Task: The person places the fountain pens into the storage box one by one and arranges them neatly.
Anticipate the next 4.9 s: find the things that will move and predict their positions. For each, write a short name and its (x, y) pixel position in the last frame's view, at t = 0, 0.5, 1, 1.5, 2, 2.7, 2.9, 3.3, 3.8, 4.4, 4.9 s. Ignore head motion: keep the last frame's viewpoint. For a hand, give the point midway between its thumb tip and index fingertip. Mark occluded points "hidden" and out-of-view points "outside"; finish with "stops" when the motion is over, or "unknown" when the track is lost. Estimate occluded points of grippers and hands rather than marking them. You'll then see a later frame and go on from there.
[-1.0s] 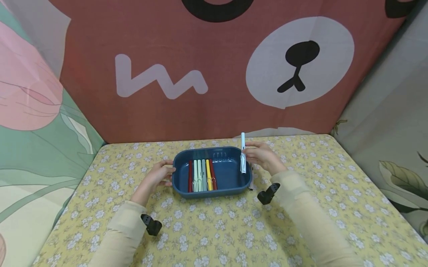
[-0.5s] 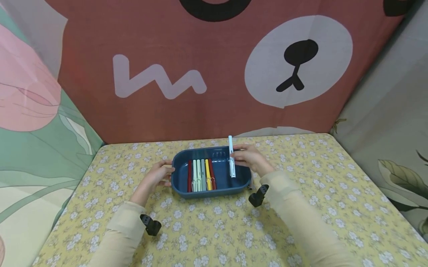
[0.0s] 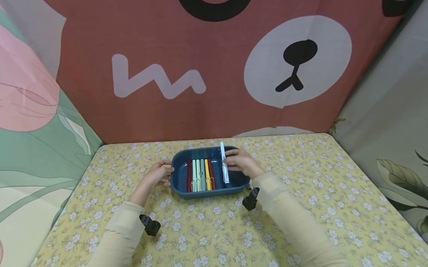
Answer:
light blue fountain pen: (225, 163) (220, 168) (217, 171) stops
right hand: (225, 158) (222, 163) (218, 167) (218, 170) (218, 171) (217, 173) (217, 173) (219, 170) (221, 163) (232, 151) (245, 147)

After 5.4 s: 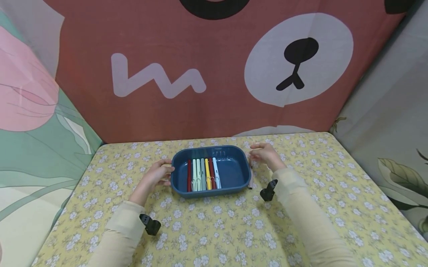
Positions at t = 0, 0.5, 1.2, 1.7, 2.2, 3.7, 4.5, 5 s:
pink fountain pen: (251, 171) (251, 171) (251, 171) (251, 172) (252, 171) (255, 169) (257, 161) (256, 156)
right hand: (253, 150) (254, 158) (255, 161) (253, 162) (253, 163) (255, 158) (260, 152) (260, 146)

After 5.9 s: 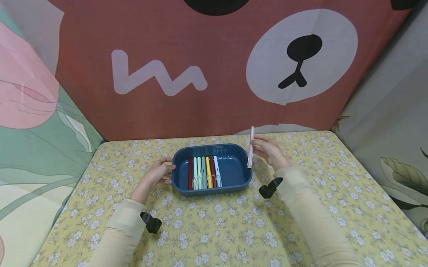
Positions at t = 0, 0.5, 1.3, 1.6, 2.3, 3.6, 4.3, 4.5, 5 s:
pink fountain pen: (251, 148) (241, 151) (229, 158) (226, 161) (223, 166) (222, 169) stops
right hand: (250, 138) (243, 141) (229, 149) (227, 152) (223, 157) (223, 163) stops

